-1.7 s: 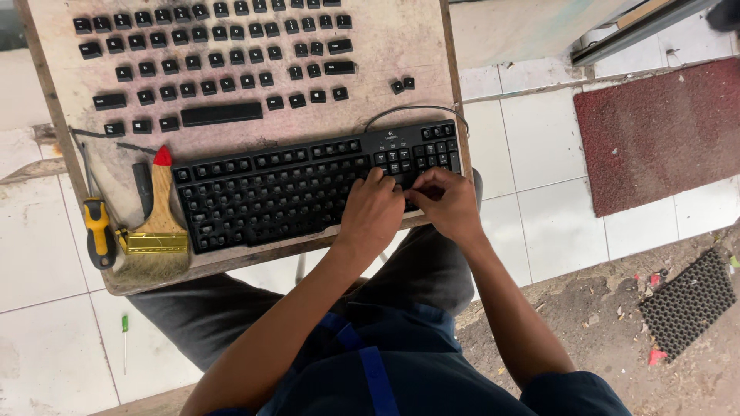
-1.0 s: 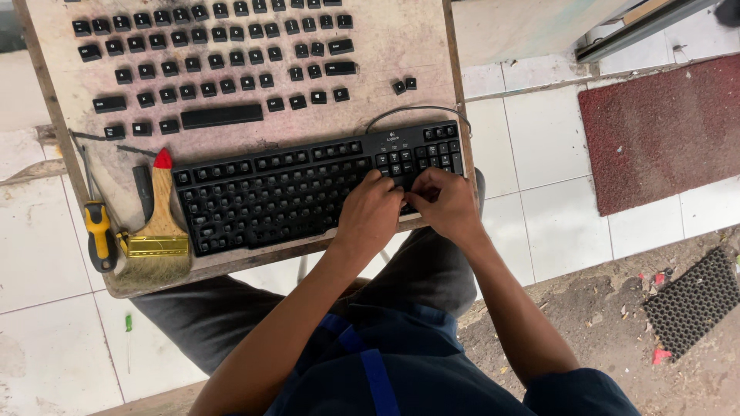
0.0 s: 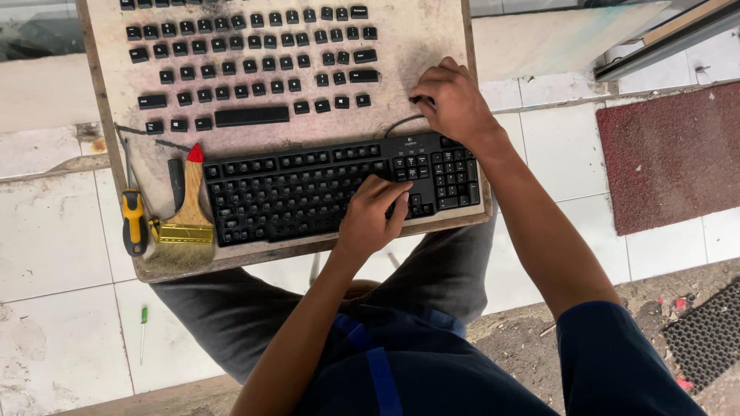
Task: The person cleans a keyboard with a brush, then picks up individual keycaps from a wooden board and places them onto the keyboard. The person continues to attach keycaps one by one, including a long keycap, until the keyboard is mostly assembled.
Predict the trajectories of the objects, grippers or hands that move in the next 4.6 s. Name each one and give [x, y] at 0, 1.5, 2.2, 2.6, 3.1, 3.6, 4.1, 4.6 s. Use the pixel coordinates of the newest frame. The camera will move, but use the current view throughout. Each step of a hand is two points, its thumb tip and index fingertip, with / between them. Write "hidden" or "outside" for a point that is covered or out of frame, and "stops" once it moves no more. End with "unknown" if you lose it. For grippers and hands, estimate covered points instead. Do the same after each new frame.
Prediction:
black keycap: [415, 99] [420, 209] [422, 206] [419, 204] hidden hidden hidden hidden
black keycap: [433, 92] [433, 92] [433, 92] [433, 92] [434, 94] [433, 159] [417, 200] [415, 205]
left hand: [406, 196]/[412, 184] [415, 211]/[414, 208] [421, 207]/[417, 202] [421, 205]/[413, 207] [418, 206]/[416, 206] [419, 206]/[419, 188] [414, 200]/[412, 193] [415, 202]/[412, 196]
right hand: [419, 104]/[411, 98] [425, 217]/[417, 210] [427, 209]/[424, 202] [425, 211]/[418, 206] [438, 105]/[440, 86] [435, 161]/[434, 150] [419, 204]/[421, 197] [410, 209]/[416, 196]

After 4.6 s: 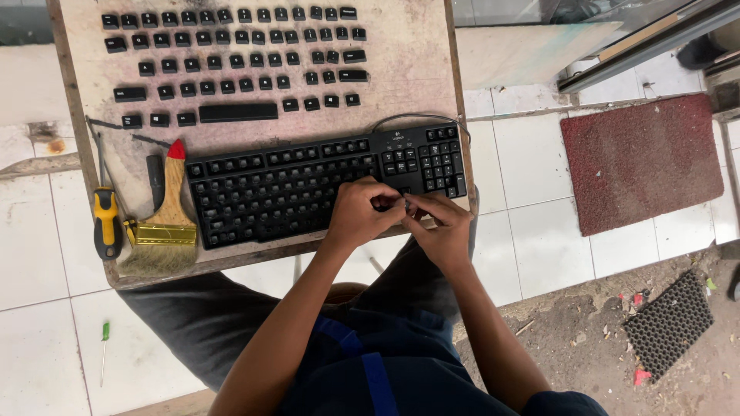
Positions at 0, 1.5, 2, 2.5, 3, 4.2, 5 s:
left hand: [405, 202]/[402, 197] [398, 200]/[391, 169] [405, 205]/[401, 186] [396, 233]/[407, 204] [388, 237]/[383, 190] [409, 220]/[396, 170] [406, 225]/[402, 179]
right hand: [400, 209]/[407, 196] [420, 210]/[420, 197] [420, 210]/[417, 200] [460, 231]/[459, 202] [403, 239]/[406, 204] [427, 172]/[429, 121] unknown

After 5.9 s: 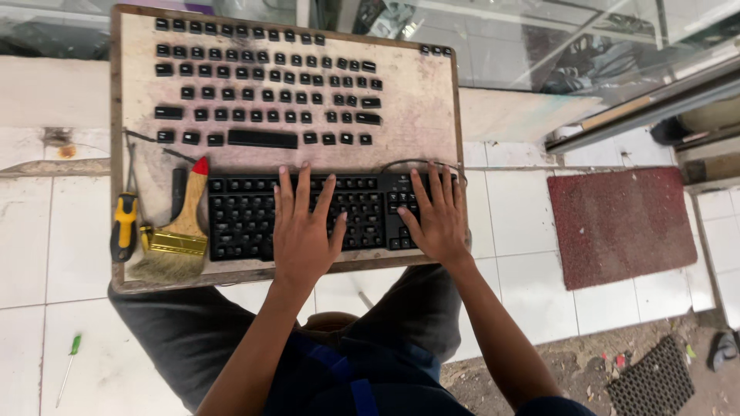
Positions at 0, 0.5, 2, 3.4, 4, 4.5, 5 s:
black keycap: [424, 49] [424, 49] [420, 113] hidden hidden hidden hidden
black keycap: [436, 50] [436, 50] [436, 50] [436, 50] [436, 50] [437, 54] [444, 128]
left hand: [343, 211]/[334, 175] [302, 215]/[294, 190] [418, 205]/[411, 169] [414, 203]/[406, 170] [411, 202]/[403, 169] [412, 201]/[406, 171] [406, 198]/[401, 166]
right hand: [398, 208]/[412, 170] [442, 176]/[443, 157] [423, 124]/[415, 118] [441, 196]/[431, 180] [446, 67]/[447, 40] [437, 60]/[430, 50] [442, 133]/[445, 131]

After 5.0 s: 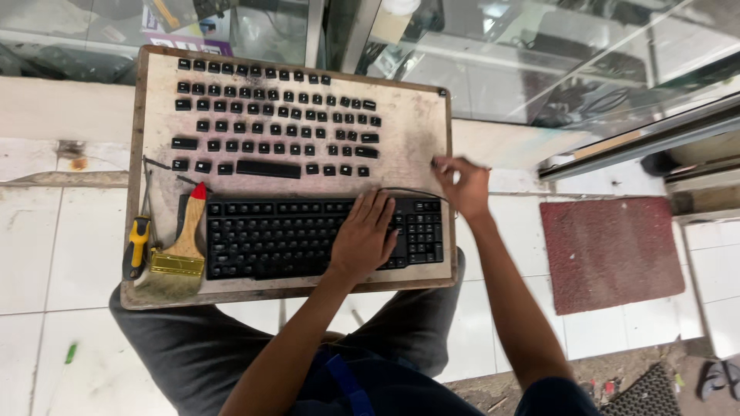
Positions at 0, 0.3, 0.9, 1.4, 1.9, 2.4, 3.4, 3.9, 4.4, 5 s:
black keycap: [436, 164] [433, 222] [434, 223] [433, 218] [432, 217] hidden hidden hidden hidden hidden
right hand: [435, 168]/[437, 166] [432, 215]/[427, 204] [427, 211]/[424, 208] [433, 214]/[420, 207] [423, 210]/[428, 206] [429, 207]/[432, 202] [428, 210]/[429, 203] [428, 210]/[430, 204] [428, 210]/[430, 205] [429, 218]/[425, 210]

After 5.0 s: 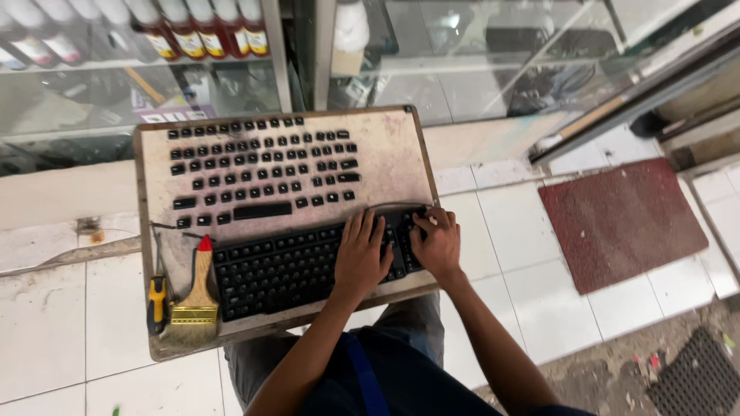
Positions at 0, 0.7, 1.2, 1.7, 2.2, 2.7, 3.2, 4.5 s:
black keycap: [408, 109] [417, 108] [400, 149] [439, 198] [422, 213] stops
right hand: [418, 226]/[412, 219] [399, 115]/[399, 107] [400, 155]/[396, 149] [434, 199]/[439, 191] [421, 216]/[422, 208] [428, 217]/[424, 206] stops

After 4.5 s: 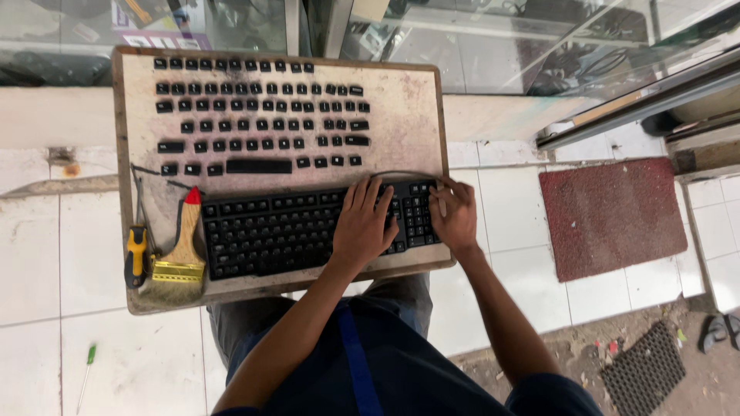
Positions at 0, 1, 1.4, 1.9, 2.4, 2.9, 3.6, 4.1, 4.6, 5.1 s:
wooden paintbrush with red tip: [182, 255] [182, 255] [182, 255] [182, 255] [182, 255] [182, 255] [184, 256] [159, 256] [154, 272] [165, 283]
left hand: [395, 217]/[392, 191] [396, 222]/[392, 195] [396, 222]/[393, 195] [396, 222]/[392, 195] [396, 220]/[391, 195] [324, 223]/[327, 206] [223, 228]/[211, 210] [176, 225]/[164, 199] [175, 227]/[150, 206] [259, 240]/[260, 222]
right hand: [435, 195]/[432, 192] [414, 211]/[417, 191] [406, 212]/[408, 194] [402, 214]/[411, 187] [395, 192]/[403, 166] [394, 193]/[399, 173] [396, 191]/[401, 176] stops

